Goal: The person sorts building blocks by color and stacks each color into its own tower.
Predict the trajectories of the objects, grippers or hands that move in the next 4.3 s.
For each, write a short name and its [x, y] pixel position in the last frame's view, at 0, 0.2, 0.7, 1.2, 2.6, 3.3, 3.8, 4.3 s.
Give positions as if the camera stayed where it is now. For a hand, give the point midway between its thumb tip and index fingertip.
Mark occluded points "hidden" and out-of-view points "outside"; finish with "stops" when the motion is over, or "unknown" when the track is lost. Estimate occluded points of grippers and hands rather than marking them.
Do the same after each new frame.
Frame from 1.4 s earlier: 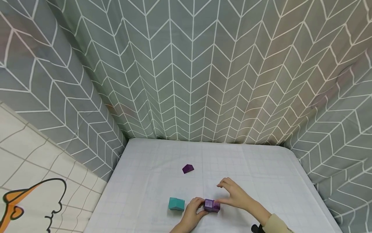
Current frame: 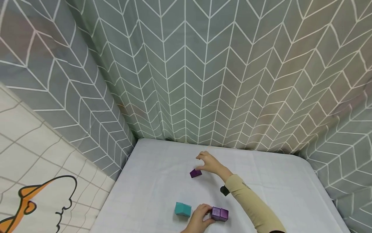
dark purple triangular block: [196, 173] [196, 173] [195, 173] [195, 174] [219, 171] [228, 194] [225, 209] [222, 213]
right hand: [195, 166] [192, 170] [193, 175] [194, 176] [218, 175] [226, 199] [223, 214] [221, 217]

